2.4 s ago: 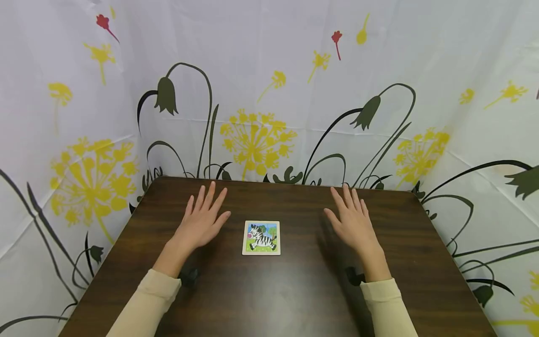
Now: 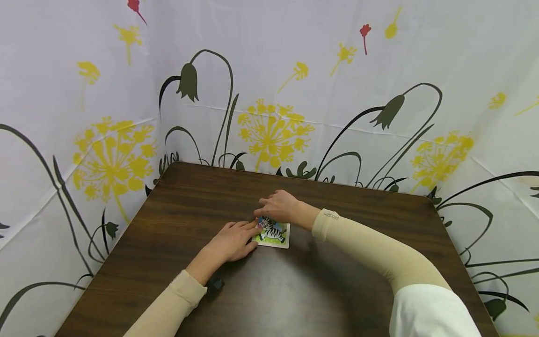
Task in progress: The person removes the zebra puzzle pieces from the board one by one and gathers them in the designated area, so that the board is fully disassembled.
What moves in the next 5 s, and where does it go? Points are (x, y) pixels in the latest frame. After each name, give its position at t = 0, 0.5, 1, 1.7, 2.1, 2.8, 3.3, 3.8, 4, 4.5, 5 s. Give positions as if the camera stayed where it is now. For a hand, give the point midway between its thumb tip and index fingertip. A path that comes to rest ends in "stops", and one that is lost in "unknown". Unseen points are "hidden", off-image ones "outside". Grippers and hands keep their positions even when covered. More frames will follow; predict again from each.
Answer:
blue corner puzzle piece with zebra head: (263, 221) (263, 219) (262, 218) (260, 220) (261, 219) (290, 212) (306, 216) stops
right hand: (252, 214) (256, 215) (250, 217) (249, 214) (250, 213) (280, 206) (297, 210) (296, 210) (296, 215) (296, 214) (286, 207)

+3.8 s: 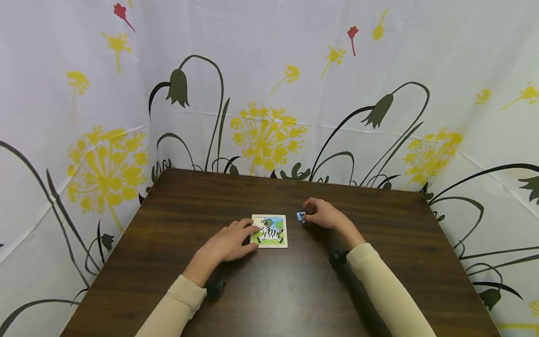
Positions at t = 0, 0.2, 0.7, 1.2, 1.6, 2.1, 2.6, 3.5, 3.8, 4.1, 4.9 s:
left hand: (249, 236) (247, 231) (245, 224) stops
right hand: (293, 212) (293, 217) (293, 216) (282, 209) (256, 221) stops

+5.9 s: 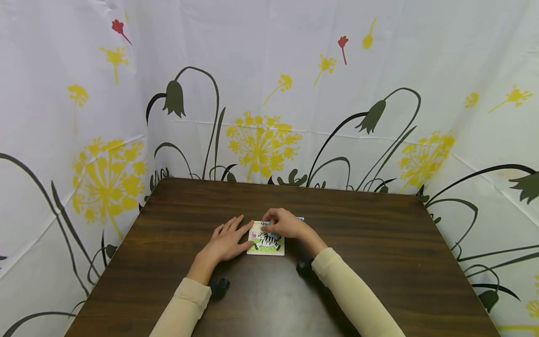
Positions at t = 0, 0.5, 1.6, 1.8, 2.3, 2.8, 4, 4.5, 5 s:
blue edge puzzle piece with dark green patch: (266, 223) (273, 218) (318, 223) stops
right hand: (252, 225) (259, 218) (303, 221) (306, 223) (308, 223) (309, 222) (265, 236) (264, 234) (262, 232)

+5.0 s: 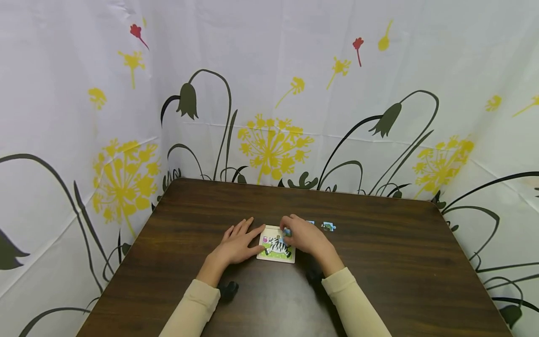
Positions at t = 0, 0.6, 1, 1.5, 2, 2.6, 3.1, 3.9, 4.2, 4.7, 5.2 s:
blue and light green corner puzzle piece: (287, 232) (287, 234) (297, 225) (337, 219) (347, 226) stops
right hand: (272, 234) (274, 229) (288, 217) (329, 209) (338, 216) (332, 228) (335, 228) (309, 224) (269, 234) (252, 239) (255, 240)

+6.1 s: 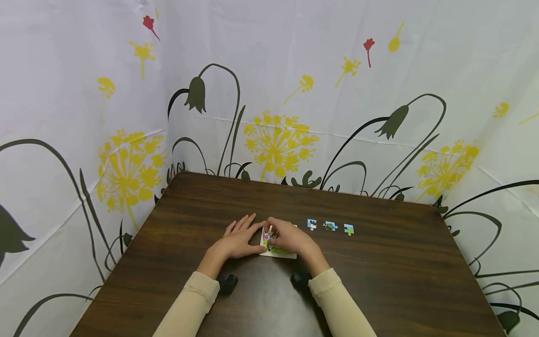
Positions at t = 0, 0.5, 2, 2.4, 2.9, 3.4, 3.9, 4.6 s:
puzzle piece with pink zebra muzzle: (269, 236) (271, 238) (313, 241) stops
right hand: (258, 236) (260, 235) (305, 241) (305, 239) (300, 233) (268, 233) stops

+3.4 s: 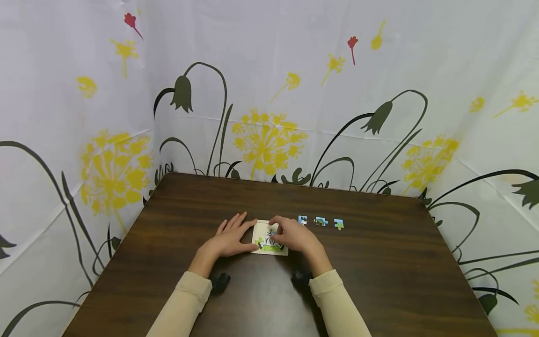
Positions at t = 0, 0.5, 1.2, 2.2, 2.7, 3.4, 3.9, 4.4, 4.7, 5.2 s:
puzzle piece with zebra stripes: (270, 237) (271, 235) (272, 235) (271, 236) (271, 235) (299, 234) (318, 236) stops
right hand: (260, 231) (260, 234) (261, 232) (261, 230) (260, 229) (288, 228) (310, 231) (312, 233) (310, 238) (312, 238)

